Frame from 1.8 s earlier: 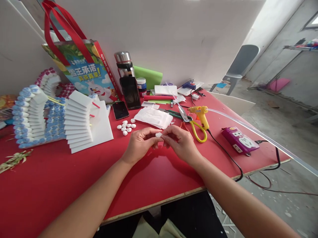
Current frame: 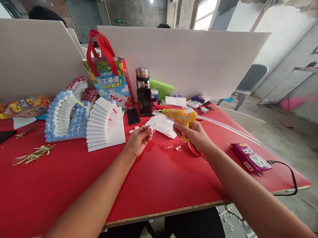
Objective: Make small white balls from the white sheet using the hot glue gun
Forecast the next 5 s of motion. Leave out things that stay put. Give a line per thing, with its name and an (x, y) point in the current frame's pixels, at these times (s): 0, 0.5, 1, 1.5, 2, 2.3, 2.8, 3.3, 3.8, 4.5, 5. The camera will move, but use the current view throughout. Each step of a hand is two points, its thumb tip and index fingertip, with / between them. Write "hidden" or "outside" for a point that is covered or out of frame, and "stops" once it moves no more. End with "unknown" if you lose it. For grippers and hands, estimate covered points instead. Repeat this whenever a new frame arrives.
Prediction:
yellow hot glue gun: (182, 118) (177, 130) (175, 131) (175, 132) (175, 132) (174, 132) (175, 132) (177, 130) (178, 130) (177, 130) (187, 124)
right hand: (175, 123)/(178, 132) (170, 135)/(175, 145) (169, 136)/(173, 143) (169, 137)/(169, 143) (168, 137)/(172, 143) (168, 138)/(174, 145) (168, 138)/(174, 145) (170, 135)/(177, 145) (170, 135)/(179, 146) (170, 136)/(177, 145) (178, 128)/(181, 135)

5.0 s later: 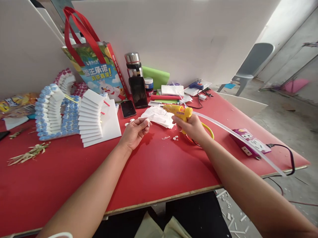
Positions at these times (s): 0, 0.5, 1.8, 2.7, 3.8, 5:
yellow hot glue gun: (181, 112) (203, 107) (204, 110) stops
small white sheet-wrapped ball: (148, 120) (150, 121) (151, 123) (155, 124) (154, 125) (154, 128)
left hand: (150, 121)/(149, 121) (151, 122)/(152, 123) (152, 122)/(153, 123) (157, 124)/(157, 122) (158, 124)/(155, 126) (161, 130)/(152, 133)
right hand: (173, 118)/(176, 125) (196, 109)/(202, 115) (178, 121)/(175, 125) (159, 122)/(156, 126) (161, 125)/(155, 129) (164, 134)/(156, 132)

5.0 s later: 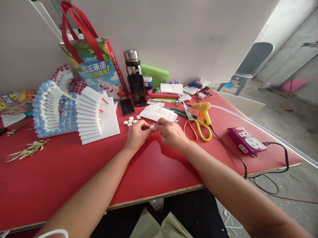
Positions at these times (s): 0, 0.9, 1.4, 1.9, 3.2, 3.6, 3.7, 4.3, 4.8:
yellow hot glue gun: (203, 108) (203, 108) (203, 108) (203, 108) (203, 108) (203, 108) (203, 108) (209, 106) (175, 119)
small white sheet-wrapped ball: (153, 126) (153, 125) (153, 123) (155, 124) (156, 124) (156, 124) (156, 124) (154, 123) (150, 120)
left hand: (159, 128)/(150, 131) (157, 126)/(152, 126) (155, 123)/(154, 120) (159, 126)/(157, 122) (157, 125)/(158, 121) (155, 125)/(157, 122) (154, 124)/(157, 121) (153, 125)/(155, 120) (149, 123)/(149, 119)
right hand: (163, 132)/(154, 130) (158, 128)/(156, 131) (159, 119)/(162, 123) (158, 118)/(161, 122) (158, 120)/(160, 123) (167, 116)/(172, 123) (183, 123)/(187, 129) (202, 113)/(204, 113) (170, 125)/(169, 131)

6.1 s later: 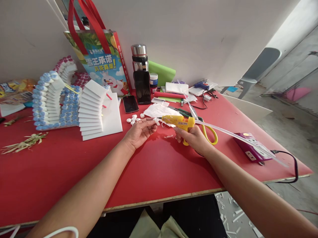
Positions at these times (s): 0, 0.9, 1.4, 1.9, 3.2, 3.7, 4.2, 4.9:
yellow hot glue gun: (181, 122) (181, 122) (180, 123) (181, 123) (221, 114) stops
right hand: (174, 128)/(180, 140) (174, 129)/(179, 140) (174, 129)/(180, 140) (174, 129)/(180, 139) (213, 116)/(216, 121) (213, 124)/(221, 129) unknown

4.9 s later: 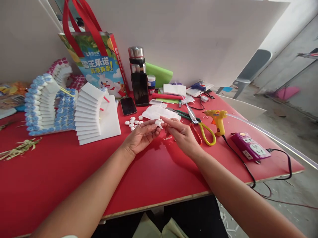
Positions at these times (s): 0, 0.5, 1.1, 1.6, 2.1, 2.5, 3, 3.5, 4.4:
left hand: (157, 127)/(159, 122) (159, 128)/(160, 123) (160, 128)/(160, 125) (160, 127)/(161, 126) (161, 128)/(159, 124) (161, 127)/(160, 125) (162, 128)/(161, 126) (162, 128)/(161, 126) (164, 126)/(159, 122)

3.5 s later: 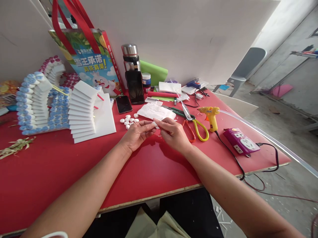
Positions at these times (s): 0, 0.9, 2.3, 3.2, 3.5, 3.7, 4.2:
scissors with red and yellow handles: (192, 122) (192, 122) (190, 123) (171, 136) stops
right hand: (163, 130)/(153, 120) (162, 126)/(155, 117) (189, 130)/(193, 125) (164, 142)/(170, 129) stops

